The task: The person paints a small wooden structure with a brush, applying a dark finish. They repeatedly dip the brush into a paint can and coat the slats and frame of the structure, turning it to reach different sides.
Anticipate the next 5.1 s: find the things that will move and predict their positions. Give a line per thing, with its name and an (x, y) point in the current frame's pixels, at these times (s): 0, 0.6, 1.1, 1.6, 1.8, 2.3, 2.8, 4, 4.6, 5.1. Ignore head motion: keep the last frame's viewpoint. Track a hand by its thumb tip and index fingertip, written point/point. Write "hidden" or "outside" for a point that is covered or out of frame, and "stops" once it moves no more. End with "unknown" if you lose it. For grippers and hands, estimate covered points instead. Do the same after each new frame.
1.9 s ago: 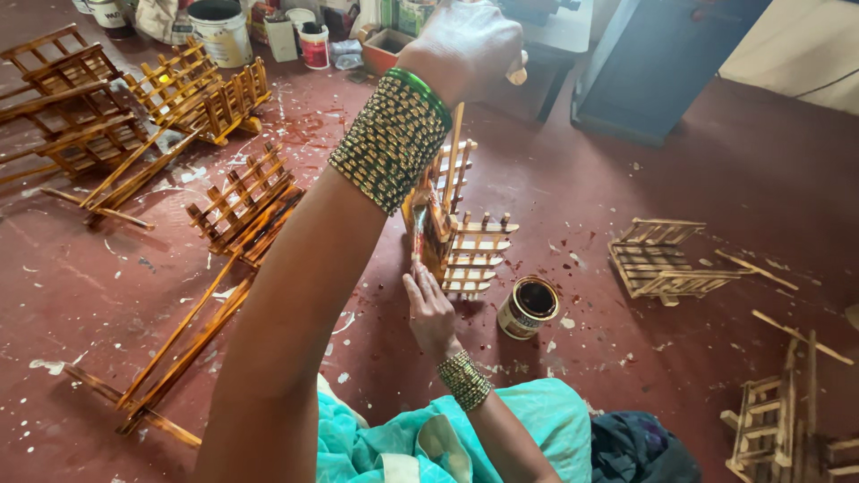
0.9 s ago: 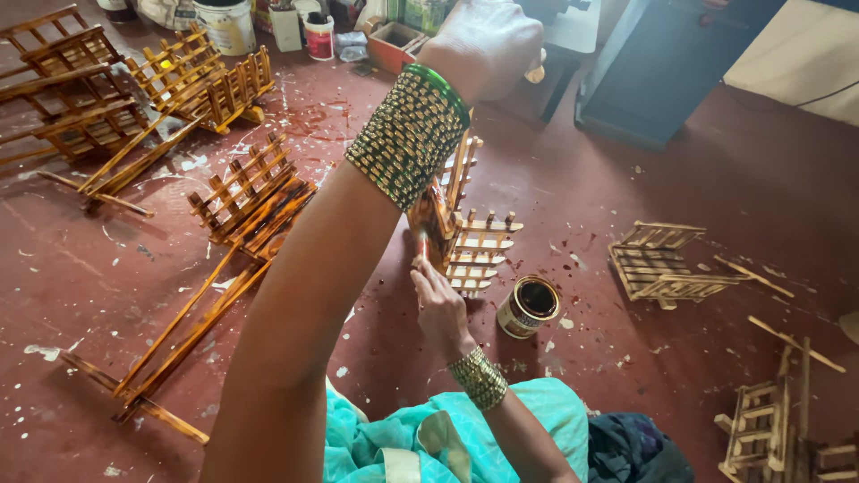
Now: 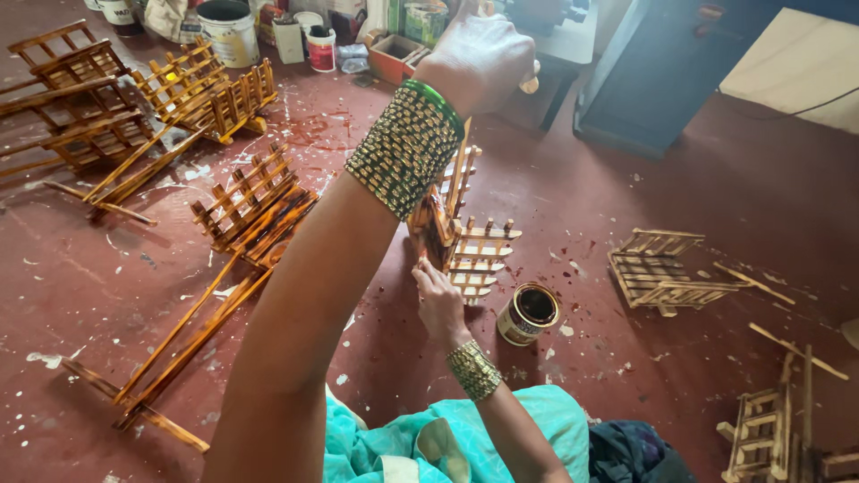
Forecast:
red-handled paintbrush: (423, 255) (457, 242) (450, 203) (453, 198) (455, 208) (454, 234) (479, 263) (489, 254) (476, 270) (504, 161)
left hand: (513, 75)/(513, 74) (508, 74)/(512, 79) (509, 74)/(513, 81) (509, 78)/(519, 83) (503, 75)/(516, 82) (506, 73)/(516, 78) (511, 73)/(519, 81) (505, 74)/(518, 80) (508, 71)/(520, 80) (521, 62)/(512, 55)
right hand: (423, 284)/(417, 270) (455, 276)/(463, 256) (451, 210)/(451, 191) (457, 206)/(452, 193) (456, 215)/(452, 204) (455, 240)/(445, 230) (489, 279)/(483, 260) (503, 280)/(501, 262) (493, 287)/(489, 269) (510, 230)/(509, 211)

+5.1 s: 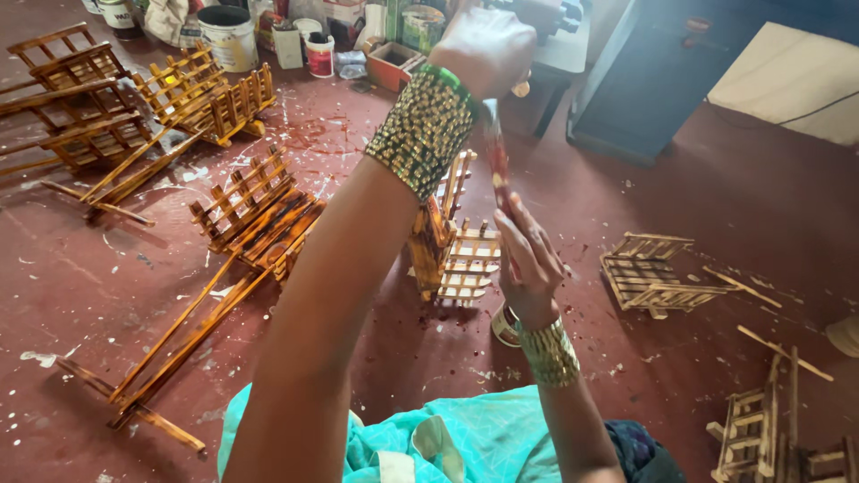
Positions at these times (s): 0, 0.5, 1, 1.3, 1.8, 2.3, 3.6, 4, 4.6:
red-handled paintbrush: (498, 164) (482, 147) (464, 202) (455, 237) (455, 200) (450, 266) (472, 306) (473, 283) (490, 250)
left hand: (515, 69)/(506, 62) (514, 67)/(510, 61) (516, 69)/(511, 62) (516, 74)/(508, 63) (520, 77)/(508, 66) (524, 77)/(516, 70) (498, 80)/(508, 80) (474, 78)/(501, 75) (468, 81)/(503, 73)
right hand: (504, 231)/(502, 211) (481, 202)/(471, 172) (471, 250)/(459, 229) (463, 269)/(454, 251) (460, 234)/(454, 214) (464, 313)/(450, 293) (488, 321)/(491, 308) (487, 297)/(490, 284) (503, 266)/(508, 250)

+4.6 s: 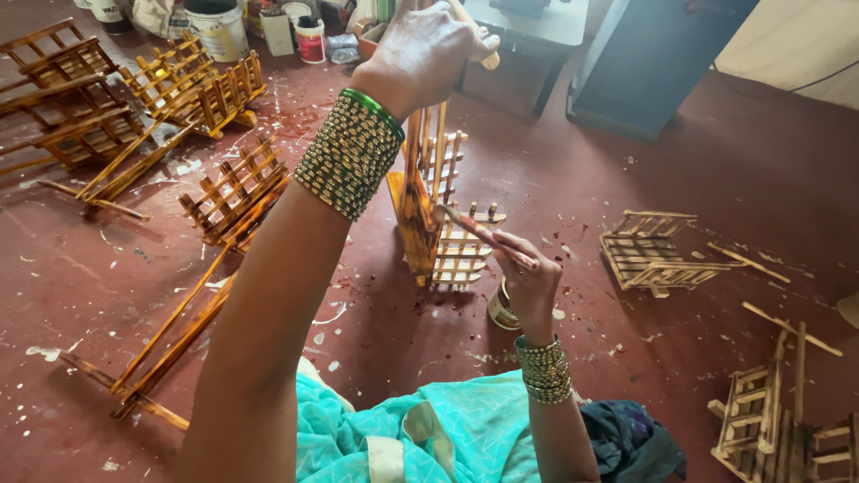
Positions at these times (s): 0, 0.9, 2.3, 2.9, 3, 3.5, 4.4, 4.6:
red-handled paintbrush: (482, 233) (489, 258) (450, 291) (470, 240) (472, 226) (473, 218) (466, 249) (480, 275)
left hand: (452, 58)/(488, 47) (447, 61)/(492, 43) (448, 98)/(495, 33) (452, 94)/(498, 33) (456, 94)/(500, 33) (463, 91)/(505, 35) (452, 107)/(484, 36) (449, 99)/(484, 34)
right hand: (496, 249)/(500, 233) (514, 274)/(516, 260) (462, 335)/(457, 320) (484, 264)/(480, 247) (483, 252)/(480, 235) (488, 243)/(482, 225) (487, 285)/(489, 266) (502, 305)/(505, 287)

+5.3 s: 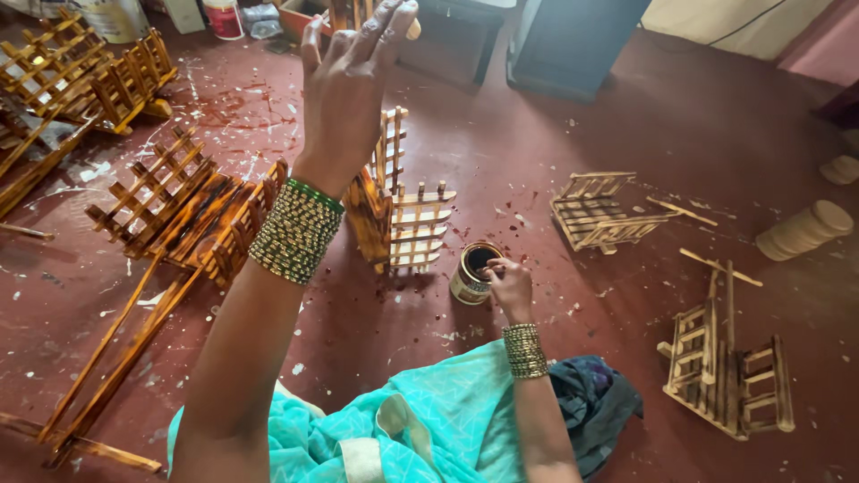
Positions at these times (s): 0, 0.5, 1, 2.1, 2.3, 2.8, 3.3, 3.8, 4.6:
red-handled paintbrush: (491, 271) (494, 271) (531, 285) (536, 286) (530, 291) (521, 294) (518, 297) (420, 285) (425, 275)
left hand: (370, 69)/(404, 1) (377, 68)/(404, 2) (365, 58)/outside (341, 48)/(363, 1) (355, 49)/outside (362, 52)/(374, 6) (365, 58)/(392, 8) (380, 59)/outside (379, 64)/outside
right hand: (486, 265)/(487, 256) (497, 262)/(498, 253) (565, 303)/(564, 294) (554, 310)/(559, 298) (542, 312)/(548, 301) (538, 314)/(542, 303) (532, 314)/(537, 303) (426, 296)/(422, 281) (436, 281)/(436, 268)

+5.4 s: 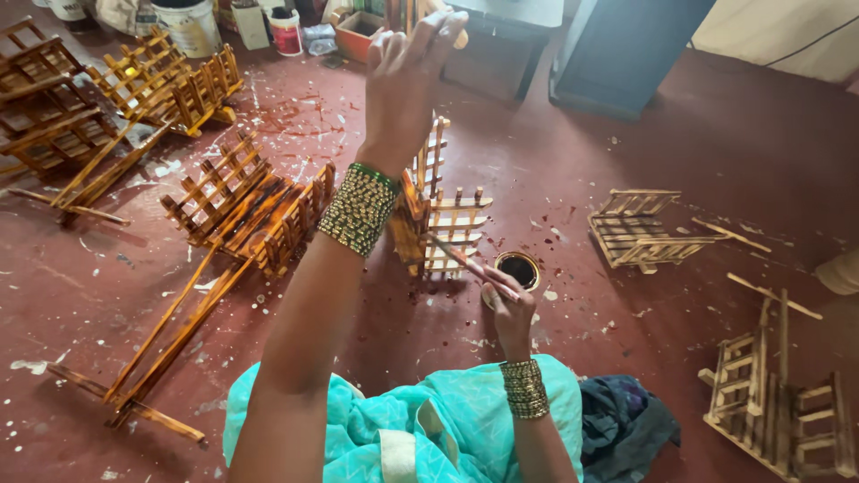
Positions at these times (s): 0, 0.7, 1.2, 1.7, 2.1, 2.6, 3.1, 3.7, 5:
partly varnished wooden toy cart: (427, 197) (406, 191) (404, 192) (401, 192) (394, 191) (388, 192) (378, 190) (370, 192) (361, 196)
red-handled paintbrush: (470, 264) (440, 263) (442, 282) (445, 261) (418, 246) (406, 249) (433, 244) (476, 266) (566, 296)
left hand: (423, 70)/(460, 10) (367, 100)/(392, 26) (359, 97)/(385, 27) (346, 105)/(363, 33) (313, 115)/(341, 41) (292, 123)/(321, 51) (299, 114)/(274, 63) (231, 108)/(214, 88) (171, 118)/(148, 97)
right hand: (488, 285)/(491, 269) (455, 302)/(458, 284) (457, 310)/(457, 293) (458, 293)/(462, 273) (443, 282)/(439, 264) (430, 281)/(423, 264) (463, 273)/(461, 251) (517, 297)/(512, 280) (574, 313)/(580, 301)

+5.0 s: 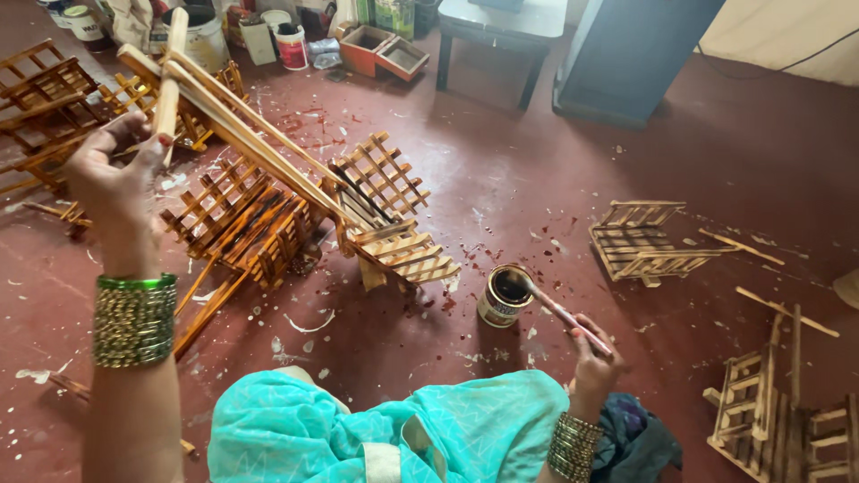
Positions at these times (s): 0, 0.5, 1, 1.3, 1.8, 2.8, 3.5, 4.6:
partly varnished wooden toy cart: (353, 209) (353, 213) (350, 214) (350, 214) (348, 215) (345, 213) (341, 210) (388, 250)
red-handled paintbrush: (560, 313) (520, 297) stops
left hand: (163, 135)/(140, 115) (131, 154)/(113, 137) (127, 164)/(107, 144) (129, 165)/(105, 146) (128, 171)/(105, 152) (123, 190)/(98, 175) (141, 225)/(123, 206) (160, 240)/(144, 222)
right hand: (574, 328)/(580, 316) (520, 297)/(525, 280) (517, 296)/(573, 273) (550, 301)/(624, 286) (464, 269)/(462, 268) (426, 250)/(425, 263) (409, 241)/(410, 250) (466, 287)/(462, 296)

